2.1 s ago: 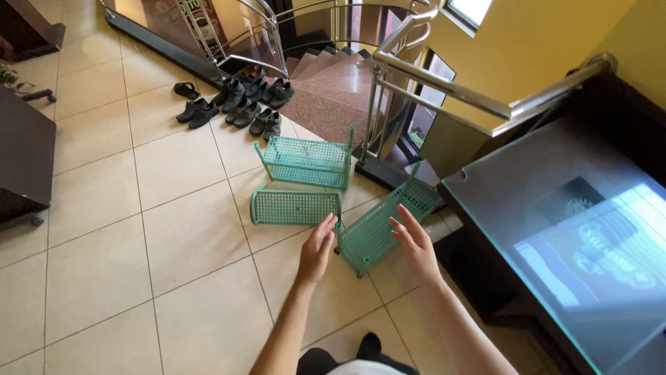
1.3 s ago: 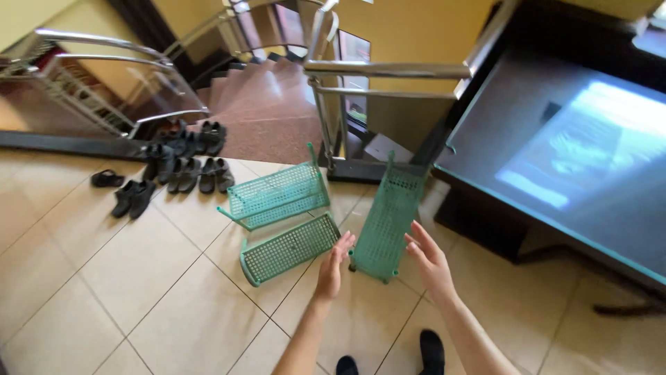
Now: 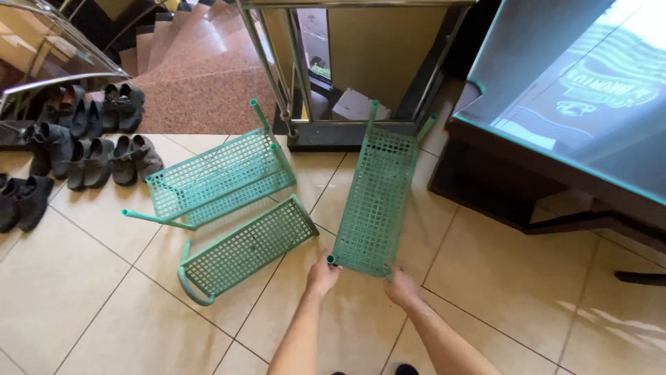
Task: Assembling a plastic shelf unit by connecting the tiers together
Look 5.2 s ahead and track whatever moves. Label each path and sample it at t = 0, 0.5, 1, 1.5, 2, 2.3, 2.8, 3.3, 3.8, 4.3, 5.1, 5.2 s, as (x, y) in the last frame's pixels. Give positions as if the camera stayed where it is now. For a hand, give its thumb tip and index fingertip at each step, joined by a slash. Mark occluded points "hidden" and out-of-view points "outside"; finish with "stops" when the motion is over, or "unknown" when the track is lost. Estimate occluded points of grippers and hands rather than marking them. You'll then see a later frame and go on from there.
green two-tier plastic shelf section with wheels: (375, 203) (373, 208) (362, 261) (322, 310) (256, 351) (130, 361) outside outside outside outside outside outside
left hand: (339, 267)/(333, 252) (331, 262)/(329, 262) (323, 252)/(324, 243) (271, 279)/(264, 258) outside unknown
right hand: (385, 280)/(387, 261) (399, 287)/(395, 289) (412, 312)/(400, 311) outside outside outside outside outside outside outside outside outside

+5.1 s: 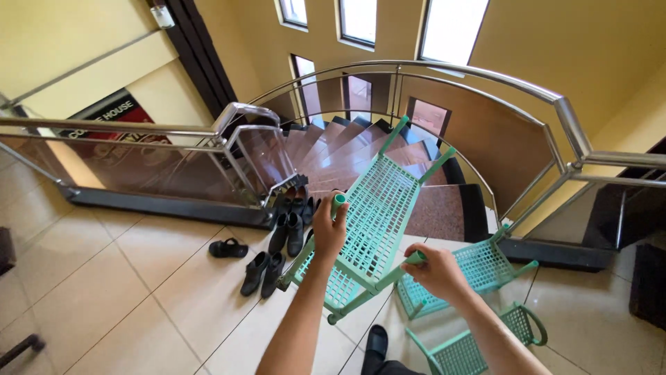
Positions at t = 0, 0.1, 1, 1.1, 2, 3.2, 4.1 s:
green two-tier plastic shelf section with wheels: (368, 224) (368, 215) (411, 179) (417, 183) (434, 210) stops
left hand: (346, 203)/(344, 194) (346, 187)/(344, 179) (394, 146)/(393, 140) (398, 151)/(398, 146) (396, 207)/(399, 199) (387, 236)/(385, 223) (407, 312)/(405, 305)
right hand: (405, 270)/(405, 258) (397, 252)/(397, 241) (416, 193)/(421, 187) (419, 195)/(424, 190) (419, 242)/(425, 239) (407, 267)/(422, 261) (430, 353)/(445, 359)

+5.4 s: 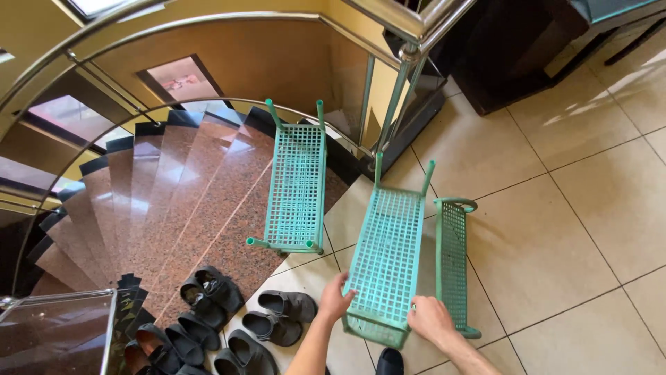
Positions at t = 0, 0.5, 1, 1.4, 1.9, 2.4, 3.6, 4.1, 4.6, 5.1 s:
green two-tier plastic shelf section with three posts: (386, 260) (377, 291) (371, 316) (358, 282) (300, 225) (252, 179) (144, 36) outside outside outside
left hand: (356, 290)/(350, 273) (341, 310)/(337, 305) (328, 322)/(333, 326) (305, 294)/(312, 308) (232, 263)/(239, 264) (173, 226)/(181, 226) (59, 74)/(69, 77) outside outside outside
right hand: (415, 311)/(414, 311) (419, 320)/(412, 329) (415, 315)/(415, 322) (418, 274)/(414, 280) (341, 232)/(337, 223) (273, 170)/(271, 148) (83, 15)/(97, 10) outside outside outside

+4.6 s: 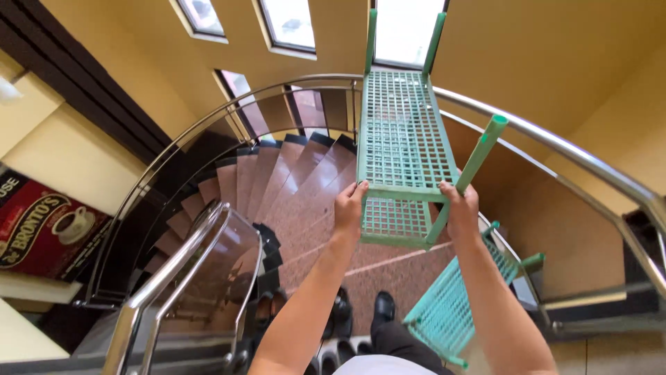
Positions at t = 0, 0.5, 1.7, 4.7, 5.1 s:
green two-tier plastic shelf section with three posts: (402, 144) (423, 109) (437, 67) (623, 161) (609, 186)
left hand: (369, 182)/(367, 179) (385, 148)/(386, 148) (393, 113)/(395, 110) (633, 155)/(635, 165) (610, 185)/(607, 187)
right hand: (437, 186)/(450, 169) (451, 152)/(464, 141) (445, 116)/(472, 107) (380, 332)/(360, 360) (412, 226)/(411, 220)

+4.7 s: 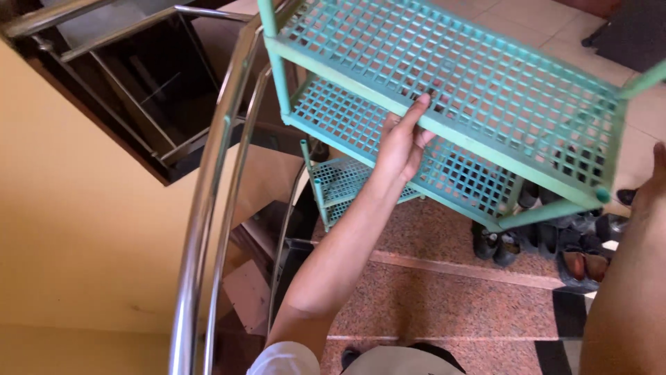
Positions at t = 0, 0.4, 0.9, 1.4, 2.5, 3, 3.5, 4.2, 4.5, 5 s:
green two-tier plastic shelf section with three posts: (437, 104) (444, 111) (447, 140) (449, 152) (434, 141) (427, 134) (425, 132) (423, 132) stops
left hand: (427, 101)/(431, 96) (444, 110)/(445, 112) (441, 149)/(445, 141) (452, 164)/(454, 159) (326, 193)/(318, 191) (324, 195)/(318, 197) (321, 201)/(318, 206) stops
right hand: (662, 142)/(665, 144) outside (571, 191)/(570, 181) (561, 187)/(558, 184) (550, 135)/(551, 133) (530, 125)/(531, 122) (526, 130)/(527, 125) (523, 131)/(528, 122) stops

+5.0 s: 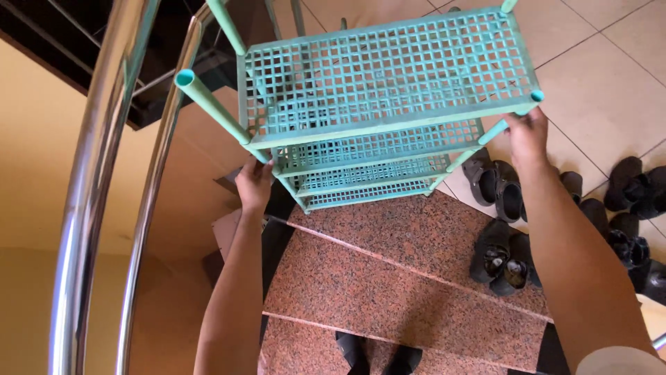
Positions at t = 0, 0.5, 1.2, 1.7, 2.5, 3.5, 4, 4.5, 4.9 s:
green two-tier plastic shelf section with three posts: (383, 99) (380, 97) (378, 96) (376, 97) (380, 97) (370, 107) (370, 110) (370, 118) (370, 117)
left hand: (271, 162)/(265, 166) (270, 160)/(264, 156) (269, 161)/(263, 155) (265, 160)/(260, 156) (264, 158)/(249, 166) (256, 150)/(250, 156) (252, 153)/(248, 161) (254, 154)/(256, 164) (252, 152)/(255, 165)
right hand: (502, 112)/(509, 100) (501, 103)/(509, 97) (499, 101)/(504, 101) (496, 111)/(500, 112) (498, 111)/(493, 112) (488, 122)/(488, 122) (493, 123)/(491, 121) (485, 128)/(489, 125) (487, 128)/(488, 125)

